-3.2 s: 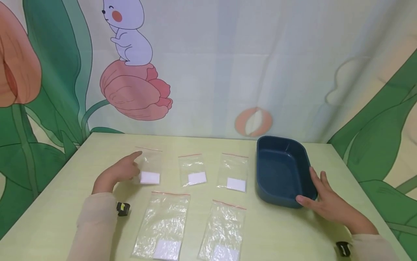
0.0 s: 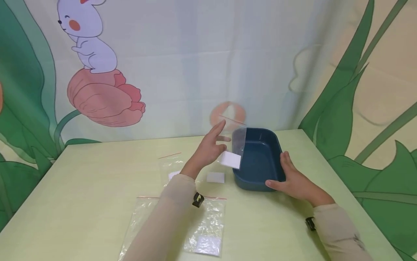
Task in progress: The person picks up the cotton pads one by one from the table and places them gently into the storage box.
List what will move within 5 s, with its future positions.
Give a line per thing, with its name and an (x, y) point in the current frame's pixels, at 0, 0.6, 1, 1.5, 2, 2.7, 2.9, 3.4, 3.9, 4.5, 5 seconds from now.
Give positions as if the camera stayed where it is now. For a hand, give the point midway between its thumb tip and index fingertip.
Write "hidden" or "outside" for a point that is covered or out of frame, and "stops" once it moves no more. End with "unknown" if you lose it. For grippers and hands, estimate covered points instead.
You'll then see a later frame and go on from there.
small zip bag with cotton pad: (231, 144) (254, 148) (261, 158) (258, 160) stops
small zip bag with cotton pad: (171, 169) (171, 169) (171, 169) (171, 169) (171, 169) (171, 169) (171, 169) (170, 169) (167, 167) (161, 163) (156, 165)
left hand: (224, 133) (247, 136) (253, 146) (254, 142) (231, 147) (181, 159) (172, 166) (164, 171) (161, 163) (157, 156) (156, 158)

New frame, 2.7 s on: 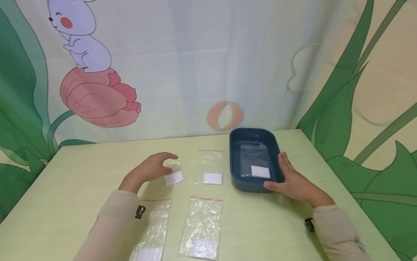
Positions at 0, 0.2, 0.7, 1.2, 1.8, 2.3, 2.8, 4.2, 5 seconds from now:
small zip bag with cotton pad: (170, 171) (170, 171) (165, 170) (162, 168) (156, 164) (151, 166) (153, 165) (156, 161) (175, 152)
left hand: (177, 161) (168, 168) (161, 173) (157, 164) (154, 157) (152, 159) (153, 160) (157, 153) (174, 146)

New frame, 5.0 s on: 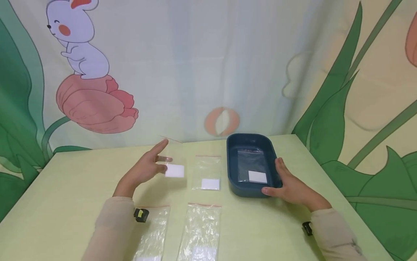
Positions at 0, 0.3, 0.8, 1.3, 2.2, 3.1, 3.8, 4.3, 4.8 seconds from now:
small zip bag with cotton pad: (173, 158) (185, 155) (200, 152) (214, 151) (235, 154) (252, 159) (257, 164) (255, 164) (252, 165)
left hand: (171, 151) (181, 148) (195, 146) (208, 144) (230, 145) (244, 151) (249, 154) (246, 155) (225, 149)

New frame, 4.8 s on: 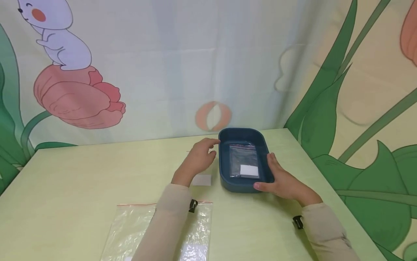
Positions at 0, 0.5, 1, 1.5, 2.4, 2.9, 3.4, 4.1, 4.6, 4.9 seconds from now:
small zip bag with cotton pad: (201, 173) (194, 166) (191, 169) (194, 166) (194, 160) (198, 167) (194, 159) (194, 153) (195, 146) (197, 144)
left hand: (217, 145) (192, 162) (190, 162) (190, 154) (191, 156) (197, 158) (195, 153) (190, 146) (189, 139) (191, 138)

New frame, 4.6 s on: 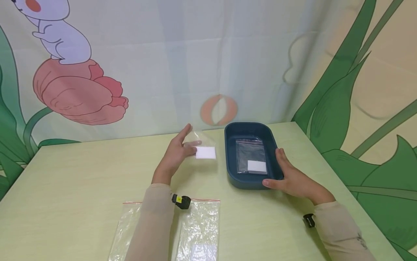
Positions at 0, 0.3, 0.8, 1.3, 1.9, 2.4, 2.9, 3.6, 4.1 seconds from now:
small zip bag with cotton pad: (203, 144) (206, 142) (214, 141) (225, 146) (227, 151) (237, 146) (248, 149) (255, 153) (254, 156)
left hand: (194, 135) (196, 134) (203, 134) (214, 139) (217, 144) (226, 137) (238, 138) (247, 142) (245, 142)

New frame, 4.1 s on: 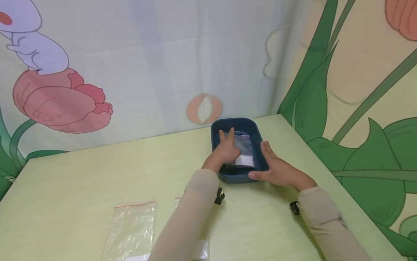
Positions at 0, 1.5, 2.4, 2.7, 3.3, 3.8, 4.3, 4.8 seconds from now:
larger zip bag with cotton pad: (201, 236) (201, 236) (194, 210) (193, 198) (193, 184) (196, 173) (195, 169) (194, 159)
left hand: (232, 138) (207, 161) (184, 183) (187, 172) (193, 158) (190, 158) (189, 154) (188, 151)

